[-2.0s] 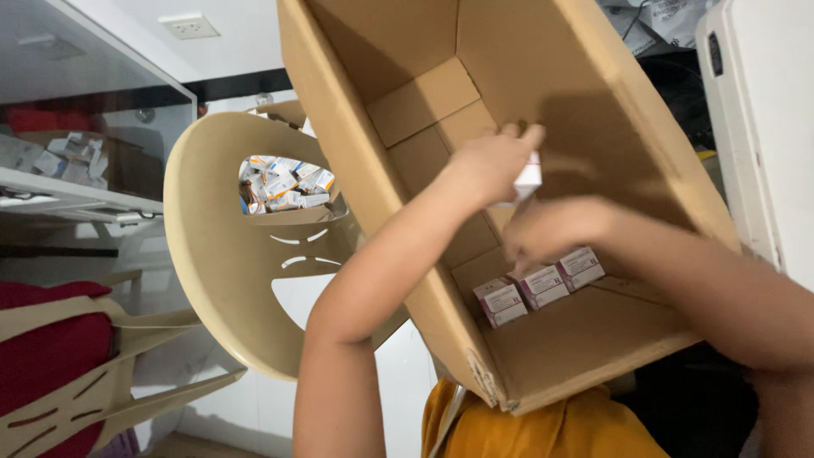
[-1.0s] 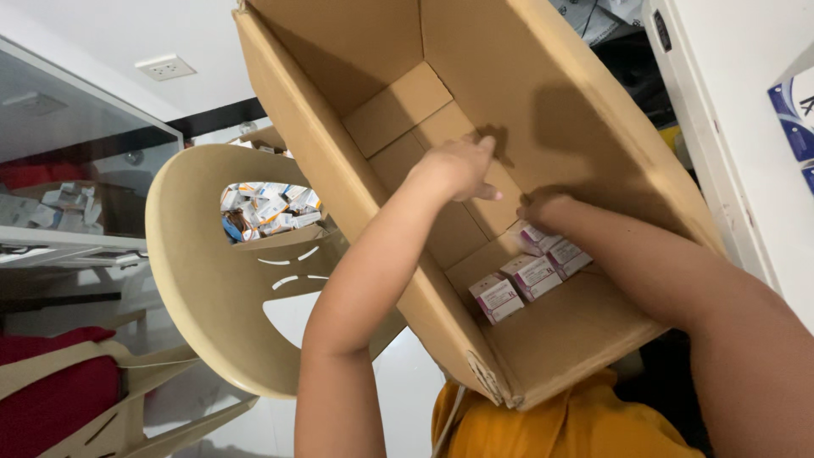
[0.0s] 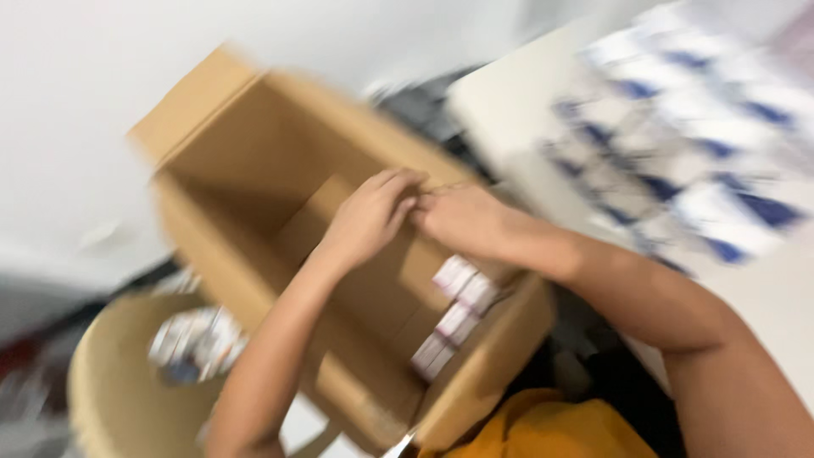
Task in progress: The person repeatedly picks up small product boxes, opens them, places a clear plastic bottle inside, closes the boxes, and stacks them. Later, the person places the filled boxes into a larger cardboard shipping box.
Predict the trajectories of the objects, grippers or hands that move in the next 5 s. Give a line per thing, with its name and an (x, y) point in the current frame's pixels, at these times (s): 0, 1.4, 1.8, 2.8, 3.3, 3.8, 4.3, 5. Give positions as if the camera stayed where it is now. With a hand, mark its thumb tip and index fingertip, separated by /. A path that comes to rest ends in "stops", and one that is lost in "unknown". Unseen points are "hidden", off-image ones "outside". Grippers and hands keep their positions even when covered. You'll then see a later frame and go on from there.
pink and white medicine box: hidden outside outside (463, 261) (452, 254) (462, 251) (472, 248) (472, 248)
pink and white medicine box: hidden outside (739, 113) (398, 205) (415, 277) (462, 290) (477, 297) (477, 297)
left hand: (413, 199)/(418, 176) outside (650, 115)/(736, 27) (412, 218)/(394, 164) (419, 273)/(417, 238) (441, 286)/(439, 266) (468, 231)/(461, 226) outside
right hand: (432, 222)/(424, 218) outside unknown

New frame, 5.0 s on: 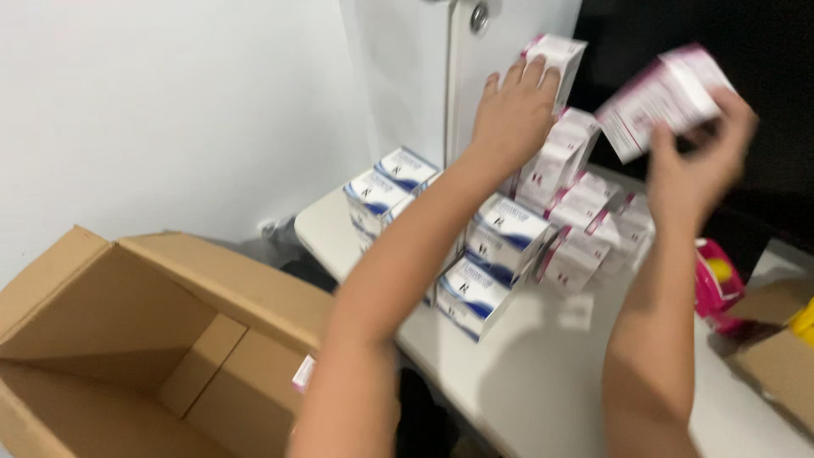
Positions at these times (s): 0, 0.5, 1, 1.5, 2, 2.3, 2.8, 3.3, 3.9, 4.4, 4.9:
pink and white medicine box: (661, 102) (703, 133) (416, 306) (250, 406) (292, 415) stops
pink and white medicine box: (553, 66) (569, 53) (292, 251) (223, 303) (245, 317) (267, 349) (318, 357) (293, 376) (297, 362) stops
pink and white medicine box: hidden hidden hidden hidden hidden hidden hidden (499, 179) (607, 166) (675, 155) (428, 275)
pink and white medicine box: hidden hidden hidden hidden hidden hidden hidden (523, 146) (625, 113) (622, 123) (385, 203)
left hand: (556, 122)/(553, 69) (576, 82)/(569, 30) (287, 286)/(248, 229) (222, 323)/(167, 293) (240, 333)/(189, 304) (263, 349)/(228, 335) (318, 357)/(308, 353) (294, 377)/(300, 364) (597, 120)/(606, 105) (610, 126)/(637, 102) (393, 235)/(378, 156)
right hand: (658, 136)/(704, 97) (705, 163)/(769, 131) unknown

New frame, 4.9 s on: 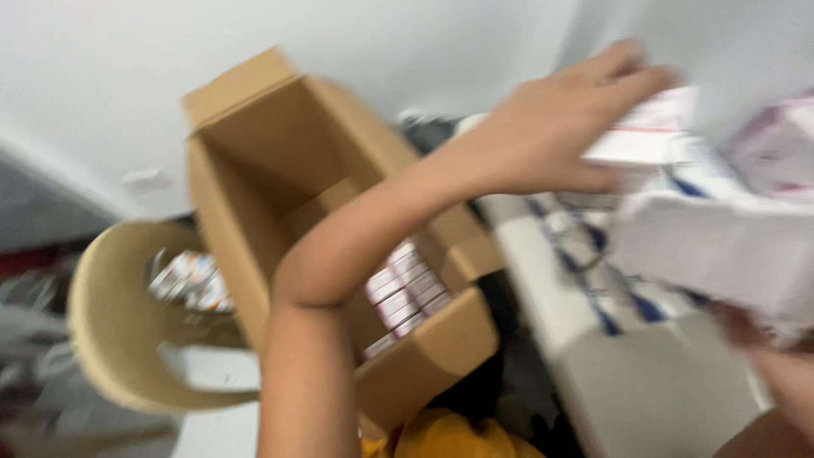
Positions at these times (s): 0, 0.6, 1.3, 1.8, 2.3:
pink and white medicine box: (584, 234) (381, 224) (404, 229) (384, 228) (384, 228)
pink and white medicine box: (642, 134) (337, 173) (354, 208) (369, 264) (382, 256)
left hand: (610, 174)/(666, 73) (343, 193)/(333, 156) (349, 223)/(347, 189) (373, 273)/(372, 259) (400, 249)/(401, 234)

